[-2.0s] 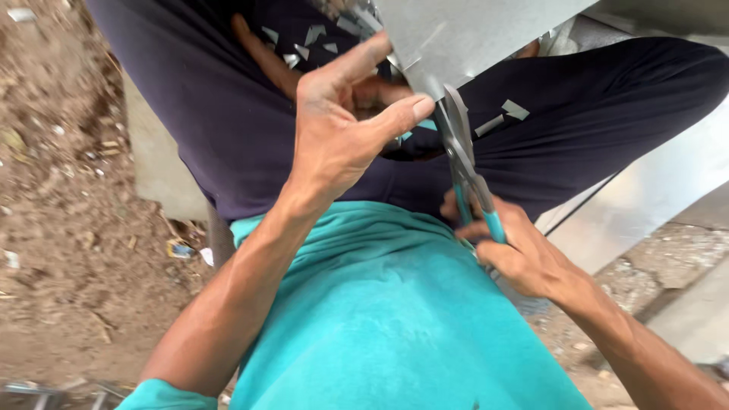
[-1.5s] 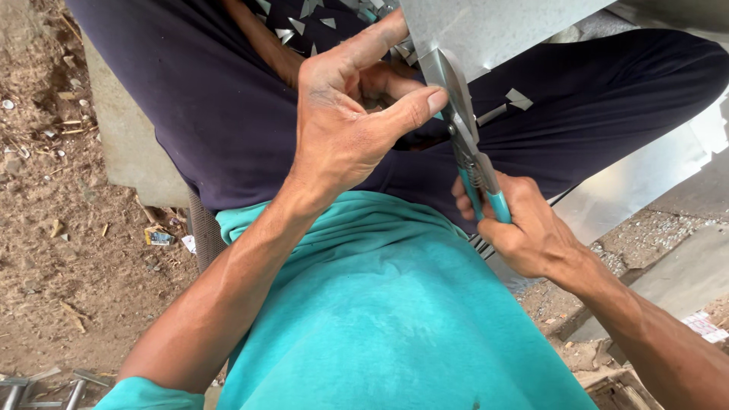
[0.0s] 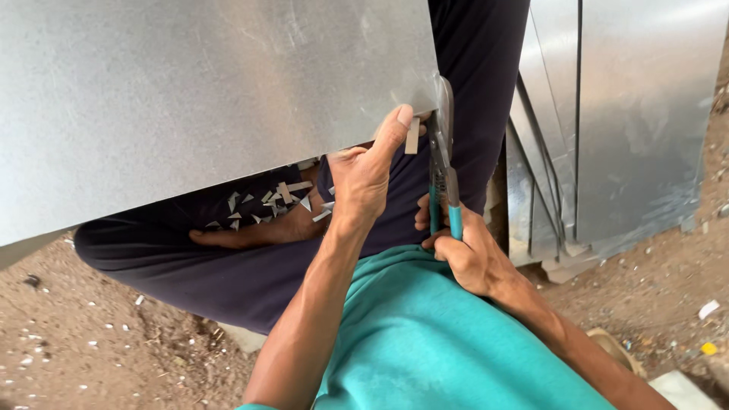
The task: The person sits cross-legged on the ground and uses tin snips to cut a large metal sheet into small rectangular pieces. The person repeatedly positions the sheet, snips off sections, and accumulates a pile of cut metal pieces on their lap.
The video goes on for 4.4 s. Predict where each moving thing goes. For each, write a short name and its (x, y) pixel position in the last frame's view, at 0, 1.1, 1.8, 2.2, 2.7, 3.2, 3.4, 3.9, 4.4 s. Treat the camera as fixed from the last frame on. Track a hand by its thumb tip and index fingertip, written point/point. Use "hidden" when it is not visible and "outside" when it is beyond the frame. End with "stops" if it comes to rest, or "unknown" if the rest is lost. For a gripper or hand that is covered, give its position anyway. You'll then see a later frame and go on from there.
tin snips with teal handles: (443, 159) (434, 186) (436, 184) (440, 223) (446, 202) (433, 143) (421, 165) (275, 189) (249, 154)
rectangular galvanized metal sheet: (216, 97) (145, 56) outside (395, 46) (623, 91) stops
left hand: (405, 117)/(404, 107) (378, 139)/(377, 132) outside outside (544, 136)/(545, 99) (92, 90)/(1, 74) (23, 204)/outside (131, 238)/(127, 225) (95, 265)/(103, 270)
right hand: (445, 244)/(422, 211) (457, 232)/(452, 229) (458, 240)/(454, 237) (450, 244)/(444, 242) (448, 223)/(444, 219) (460, 211)/(458, 201) (453, 216)/(448, 207) (325, 232)/(307, 208) (283, 159)/(296, 153)

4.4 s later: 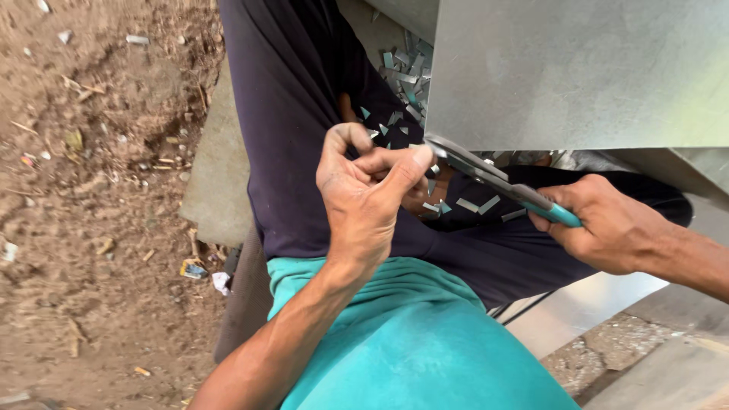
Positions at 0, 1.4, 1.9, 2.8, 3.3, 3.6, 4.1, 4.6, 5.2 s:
tin snips with teal handles: (499, 182) (545, 239) (576, 271) (569, 259) (543, 263) (537, 225) (530, 220) (530, 259) (544, 260)
rectangular galvanized metal sheet: (581, 74) outside outside (685, 166) (676, 172) (624, 151) (611, 141) (598, 141) (565, 110)
left hand: (417, 156)/(374, 146) (559, 187)/(555, 186) (618, 153)/(576, 179) (639, 215)/(630, 203) (564, 189)/(552, 138) (538, 182)/(521, 112) (545, 178)/(531, 110) (520, 188)/(501, 167) (507, 139)/(487, 144)
right hand: (551, 229)/(547, 229) (560, 298)/(547, 288) (567, 325)/(555, 301) (540, 312)/(525, 300) (551, 329)/(525, 289) (559, 302)/(519, 240) (545, 279)/(532, 270) (533, 311)/(526, 308) (522, 311)/(510, 304)

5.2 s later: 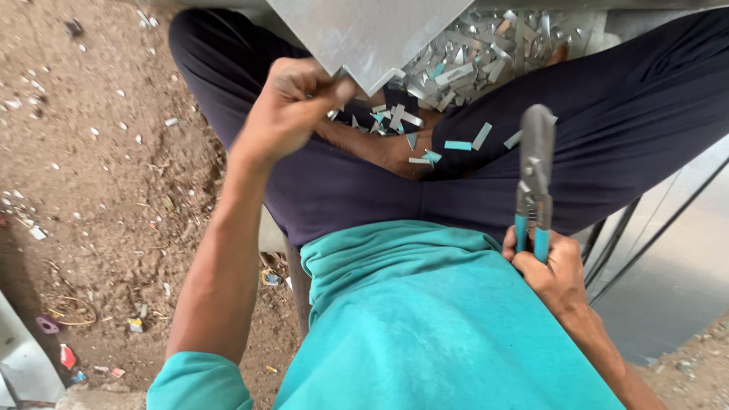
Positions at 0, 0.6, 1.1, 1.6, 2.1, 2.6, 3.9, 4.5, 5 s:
tin snips with teal handles: (534, 186) (546, 181) (552, 167) (557, 159) (553, 187) (580, 182) (447, 143) (562, 158) (546, 144)
rectangular galvanized metal sheet: (367, 34) (331, 22) (385, 9) (401, 22) outside outside (450, 10) (408, 46) (393, 57)
left hand: (352, 90)/(339, 104) (331, 117)/(341, 102) (537, 84)/(528, 77) (574, 100)/(565, 89) (576, 86)/(552, 90) (564, 124)/(550, 92) (354, 94)/(361, 85) (490, 83)/(502, 94) (521, 77)/(525, 67)
right hand: (521, 256)/(507, 250) (519, 251)/(503, 242) (515, 249)/(498, 210) (517, 233)/(503, 211) (542, 246)/(536, 239) (550, 250)/(540, 233) (459, 222)/(448, 209) (533, 241)/(518, 202) (520, 231)/(506, 176)

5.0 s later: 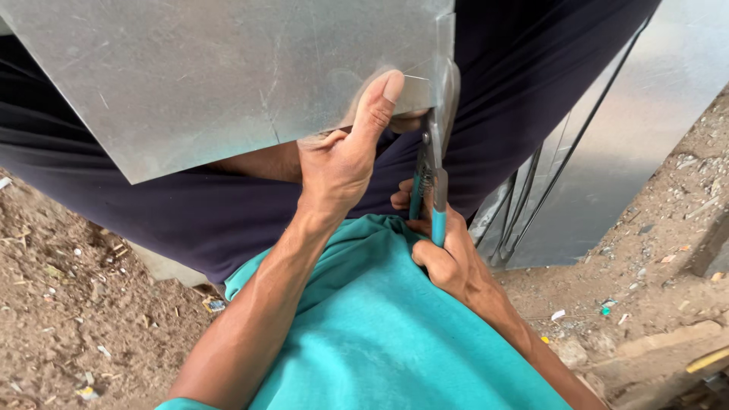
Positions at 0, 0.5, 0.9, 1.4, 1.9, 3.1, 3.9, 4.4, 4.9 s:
tin snips with teal handles: (435, 154) (441, 151) (429, 142) (417, 156) (328, 145) (360, 145) (465, 178) (492, 189) (455, 183)
rectangular galvanized metal sheet: (245, 74) (250, 77) (226, 98) (158, 69) (138, 70) (236, 68) (268, 42) outside (354, 57)
left hand: (394, 94)/(398, 78) (400, 108)/(401, 85) (377, 113)/(381, 91) (228, 139)/(229, 122) (158, 161)/(120, 95) (261, 134)/(217, 82) (296, 86)/(279, 68) (234, 75)/(240, 88) (462, 117)/(458, 107)
right hand: (422, 252)/(403, 188) (413, 233)/(398, 208) (404, 229)/(391, 211) (425, 246)/(409, 213) (380, 236)/(346, 185) (375, 231)/(367, 216) (461, 252)/(446, 243) (463, 247)/(450, 237) (434, 258)/(420, 224)

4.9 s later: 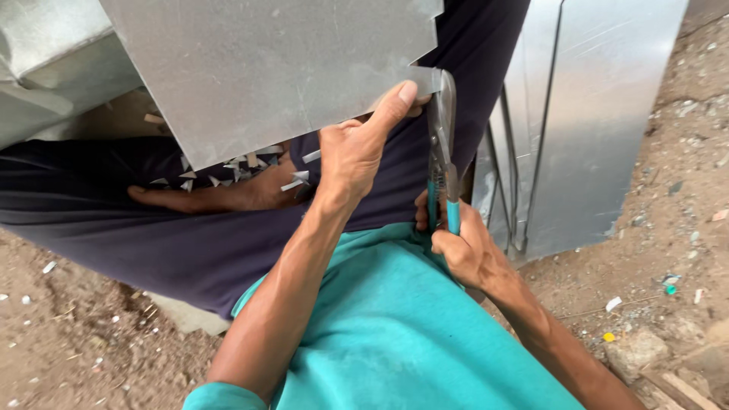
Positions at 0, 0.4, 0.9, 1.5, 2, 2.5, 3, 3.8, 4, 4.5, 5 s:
tin snips with teal handles: (443, 157) (452, 144) (440, 152) (409, 184) (363, 180) (384, 181) (436, 125) (421, 146) (425, 146) (426, 148) (450, 139)
rectangular galvanized metal sheet: (279, 66) (296, 68) (295, 77) (358, 41) (378, 39) outside (596, 192) stops
left hand: (409, 89)/(411, 80) (400, 96)/(404, 90) (404, 98)/(406, 92) (253, 154)/(249, 131) (275, 157)/(238, 144) (448, 85)/outside (444, 188)/(451, 164) (316, 189)/(343, 175) (317, 188)/(325, 182) (355, 160)/(359, 126) (394, 136)/(412, 97)
right hand: (439, 239)/(420, 208) (447, 224)/(436, 217) (443, 230)/(430, 219) (429, 247)/(416, 226) (415, 233)/(411, 232) (392, 218)/(398, 221) (428, 204)/(418, 204) (428, 211)/(408, 207) (431, 211)/(409, 206) (432, 211)/(410, 207) (439, 207)/(418, 198)

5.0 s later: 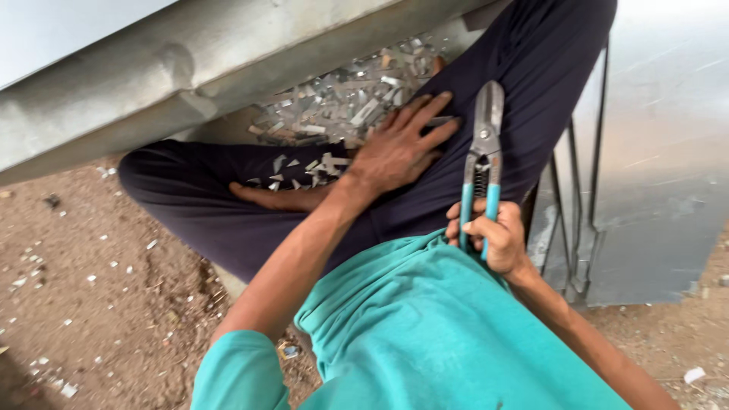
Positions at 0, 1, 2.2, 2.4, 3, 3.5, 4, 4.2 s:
tin snips with teal handles: (483, 162) (476, 157) (471, 155) (468, 155) (463, 153) stops
left hand: (432, 159)/(448, 125) (335, 170)/(351, 156) (304, 178)/(298, 139) (323, 169)/(331, 137) (318, 168)/(332, 151) (301, 153)/(294, 120) (309, 179)/(297, 161) (295, 180)/(298, 167)

